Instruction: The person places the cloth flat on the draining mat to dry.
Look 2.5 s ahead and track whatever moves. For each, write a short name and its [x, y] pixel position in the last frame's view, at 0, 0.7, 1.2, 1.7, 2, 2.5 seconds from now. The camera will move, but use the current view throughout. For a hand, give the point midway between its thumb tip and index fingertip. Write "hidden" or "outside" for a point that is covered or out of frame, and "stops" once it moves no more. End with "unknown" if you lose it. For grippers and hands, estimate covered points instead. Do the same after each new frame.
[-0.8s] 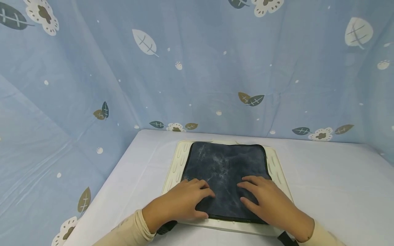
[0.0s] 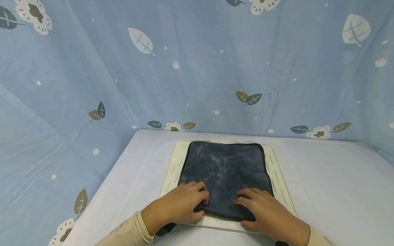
left hand: [204, 215] [199, 212] [199, 216] [198, 220] stops
right hand: [236, 220] [243, 216] [244, 222] [244, 226] [245, 228] [243, 230]

